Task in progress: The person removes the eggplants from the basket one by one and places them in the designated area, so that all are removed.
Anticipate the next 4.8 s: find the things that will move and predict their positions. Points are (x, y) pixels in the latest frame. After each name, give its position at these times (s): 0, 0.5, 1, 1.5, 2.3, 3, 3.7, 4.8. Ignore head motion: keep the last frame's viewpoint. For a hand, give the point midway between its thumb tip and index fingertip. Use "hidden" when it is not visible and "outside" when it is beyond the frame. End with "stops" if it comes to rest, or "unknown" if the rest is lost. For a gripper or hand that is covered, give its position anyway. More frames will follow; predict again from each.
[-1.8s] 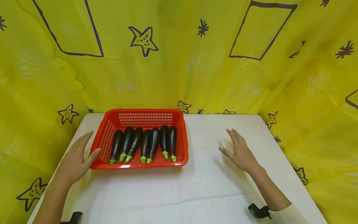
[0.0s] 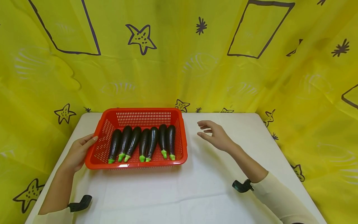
dark purple eggplant: (171, 141) (171, 141) (171, 141) (171, 141) (171, 141) (171, 141) (172, 143) (160, 147)
dark purple eggplant: (163, 140) (163, 140) (163, 140) (163, 140) (163, 140) (163, 140) (161, 141) (146, 143)
right hand: (201, 129) (193, 126) (186, 123) (178, 121) (170, 120) (169, 124) (170, 130) (158, 136)

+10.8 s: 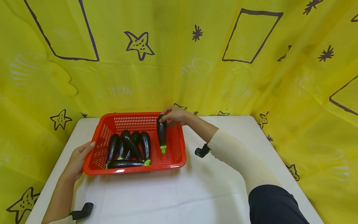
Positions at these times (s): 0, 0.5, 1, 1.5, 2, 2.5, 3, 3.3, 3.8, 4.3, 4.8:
dark purple eggplant: (162, 133) (167, 129) (175, 123) (187, 120) (194, 124) (196, 130) (196, 136) (195, 136) (195, 139) stops
right hand: (163, 119) (170, 114) (180, 108) (191, 106) (197, 111) (199, 117) (198, 123) (197, 124) (195, 127) stops

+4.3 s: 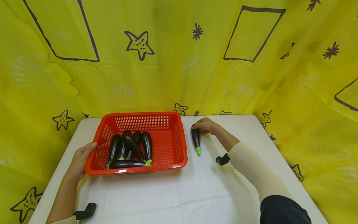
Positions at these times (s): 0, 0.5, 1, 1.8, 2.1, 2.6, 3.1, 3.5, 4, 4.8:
right hand: (196, 128) (197, 128) (198, 123) (193, 115) (189, 114) (177, 114) (167, 115) (161, 116) (153, 119) (151, 125)

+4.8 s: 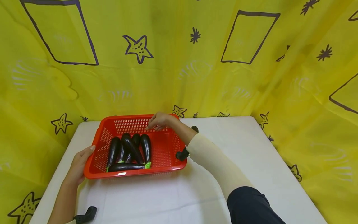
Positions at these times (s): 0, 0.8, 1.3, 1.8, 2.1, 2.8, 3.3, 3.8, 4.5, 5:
dark purple eggplant: (147, 149) (147, 149) (147, 150) (147, 150) (146, 150) (147, 150) (146, 150) (148, 145) (150, 141) (155, 139)
right hand: (150, 127) (147, 133) (147, 135) (146, 137) (146, 139) (147, 140) (146, 139) (147, 133) (150, 129) (156, 126)

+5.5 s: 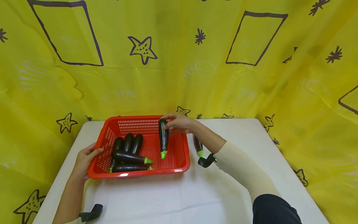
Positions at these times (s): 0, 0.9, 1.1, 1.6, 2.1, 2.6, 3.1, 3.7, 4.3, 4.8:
dark purple eggplant: (163, 138) (178, 131) (183, 131) (194, 133) (205, 137) (211, 141) (209, 142) (208, 142) stops
right hand: (165, 125) (181, 118) (185, 117) (197, 120) (208, 124) (213, 129) (211, 131) (209, 131) (210, 131) (212, 128)

